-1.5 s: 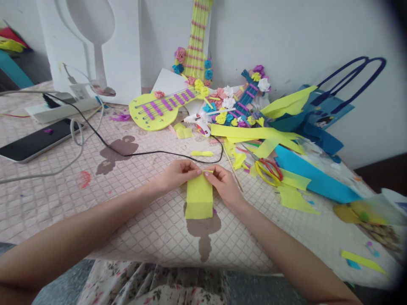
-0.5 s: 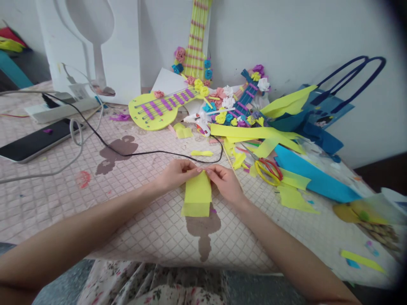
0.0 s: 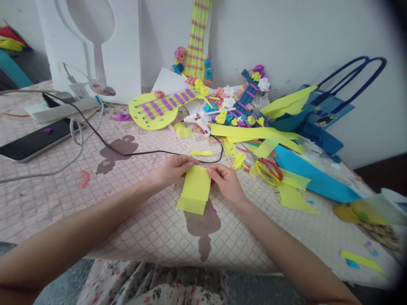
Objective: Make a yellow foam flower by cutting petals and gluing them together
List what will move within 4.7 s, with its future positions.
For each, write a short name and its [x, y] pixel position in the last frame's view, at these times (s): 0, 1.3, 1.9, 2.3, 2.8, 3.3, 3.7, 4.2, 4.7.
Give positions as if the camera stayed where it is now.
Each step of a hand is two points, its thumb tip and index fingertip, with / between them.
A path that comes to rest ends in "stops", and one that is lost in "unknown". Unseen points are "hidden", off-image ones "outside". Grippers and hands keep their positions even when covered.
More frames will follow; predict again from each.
folded yellow sheet: [195, 190] [199, 187] [199, 170] [196, 168] [196, 172] [197, 175] [199, 176] [199, 177] [197, 171]
left hand: [196, 164]/[199, 166] [200, 186]/[197, 186] [197, 172]/[192, 172] [194, 168]/[188, 168] [195, 172]/[186, 173] [195, 173]/[192, 176] [193, 176]/[191, 177] [193, 177]/[190, 179] [192, 172]/[190, 174]
right hand: [208, 170]/[205, 173] [211, 167]/[211, 171] [220, 159]/[214, 168] [211, 167]/[212, 171] [210, 168]/[209, 172] [211, 166]/[211, 170] [213, 165]/[212, 169] [214, 163]/[214, 168] [211, 170]/[211, 175]

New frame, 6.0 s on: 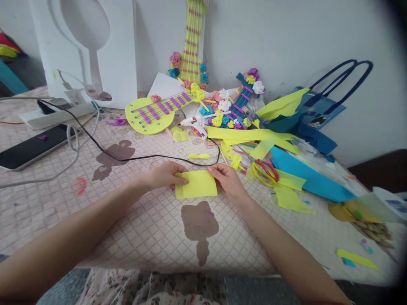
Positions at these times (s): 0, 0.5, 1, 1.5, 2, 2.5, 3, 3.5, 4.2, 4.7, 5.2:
folded yellow sheet: [196, 184] [195, 180] [190, 187] [193, 178] [200, 179] [205, 160] [196, 151] [195, 151] [193, 146] [183, 134] [185, 137]
red and yellow handled scissors: [260, 169] [260, 169] [260, 169] [260, 169] [260, 169] [260, 169] [260, 169] [262, 167] [239, 160] [213, 183] [213, 182]
left hand: [189, 184]/[191, 182] [189, 180]/[191, 179] [207, 173]/[204, 173] [202, 168]/[196, 170] [197, 180]/[194, 177] [202, 161]/[200, 160] [195, 156]/[192, 155] [194, 154]/[192, 154] [191, 150]/[190, 150] [180, 139]/[179, 137] [181, 141]/[182, 139]
right hand: [209, 168]/[208, 173] [209, 170]/[208, 177] [203, 182]/[205, 186] [208, 176]/[207, 181] [212, 170]/[213, 174] [220, 164]/[220, 168] [251, 158]/[253, 158] [258, 172]/[266, 171] [247, 162]/[222, 165] [227, 173]/[196, 192] [228, 172]/[197, 191]

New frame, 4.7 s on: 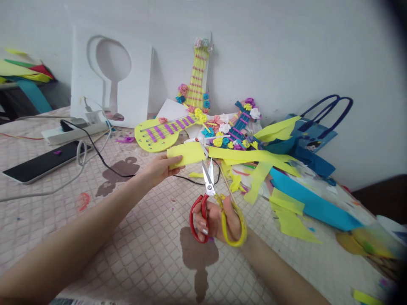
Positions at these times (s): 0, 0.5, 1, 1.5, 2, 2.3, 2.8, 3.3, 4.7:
folded yellow sheet: [187, 154] [188, 157] [192, 160] [192, 159] [191, 159] [193, 161] [194, 162] [193, 162] [196, 168]
red and yellow handled scissors: [214, 206] [214, 205] [217, 203] [218, 202] [218, 203] [219, 202] stops
left hand: [184, 159]/[183, 157] [185, 161]/[186, 159] [189, 164]/[190, 161] [190, 164]/[191, 161] [190, 164]/[190, 161] [191, 166]/[191, 163] [192, 167]/[192, 164] [192, 167]/[191, 163] [193, 172]/[193, 168]
right hand: [228, 195]/[197, 213] [228, 194]/[198, 213] [230, 192]/[201, 210] [229, 194]/[207, 211] [228, 195]/[206, 211] [229, 194]/[205, 211] [230, 193]/[207, 210] [230, 195]/[207, 210] [230, 192]/[210, 208]

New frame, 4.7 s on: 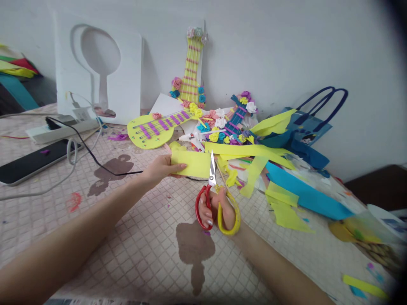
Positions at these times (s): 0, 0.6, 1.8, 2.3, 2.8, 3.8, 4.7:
folded yellow sheet: [191, 164] [190, 168] [200, 200] [187, 207] [191, 203] [199, 195] [203, 189]
red and yellow handled scissors: [215, 196] [227, 185] [223, 181] [212, 184] [212, 188] [214, 193] [214, 193]
left hand: [188, 168]/[188, 164] [186, 172]/[187, 170] [195, 189]/[192, 185] [187, 194]/[186, 192] [191, 191]/[188, 187] [197, 180]/[195, 174] [201, 183]/[200, 179]
right hand: [225, 187]/[205, 204] [229, 181]/[217, 191] [209, 185]/[214, 185] [209, 190]/[213, 184] [214, 191]/[216, 184] [212, 185]/[214, 187] [215, 185]/[222, 178]

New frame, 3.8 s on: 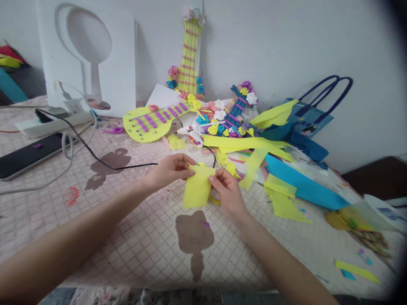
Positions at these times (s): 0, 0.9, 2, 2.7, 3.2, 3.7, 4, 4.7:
left hand: [196, 173]/[194, 166] [200, 176]/[199, 172] [199, 177]/[198, 172] [199, 177]/[198, 174] [201, 178]/[199, 176] [203, 179]/[202, 179] [200, 173]/[198, 174] [200, 175]/[198, 176]
right hand: [211, 177]/[213, 180] [214, 177]/[221, 170] [213, 179]/[215, 173] [213, 178]/[214, 177] [214, 179]/[213, 180] [211, 182]/[212, 183] [213, 179]/[215, 180] [214, 178]/[215, 178]

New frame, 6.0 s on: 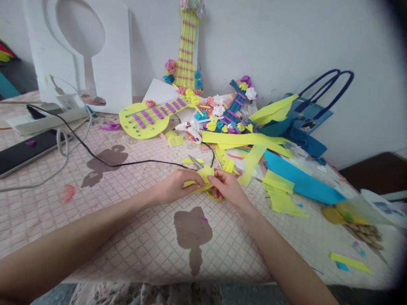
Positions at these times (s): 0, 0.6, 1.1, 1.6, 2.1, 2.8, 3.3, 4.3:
folded yellow sheet: [203, 180] [190, 186] [191, 187] [188, 182] [178, 172] [171, 154] [170, 152] hidden
red and yellow handled scissors: [211, 181] [211, 181] [211, 181] [211, 181] [211, 176] [205, 187] [195, 195] [202, 195]
left hand: [201, 183]/[205, 187] [198, 175]/[192, 177] [200, 175]/[193, 178] [197, 171]/[189, 176] [187, 161]/[178, 166] [176, 145]/[176, 150] [172, 140]/[172, 142] unknown
right hand: [208, 175]/[212, 182] [206, 179]/[208, 184] [202, 184]/[204, 184] [210, 176]/[213, 179] [214, 183]/[217, 177] [226, 185]/[193, 195] [222, 187]/[191, 213] [226, 188]/[199, 208]

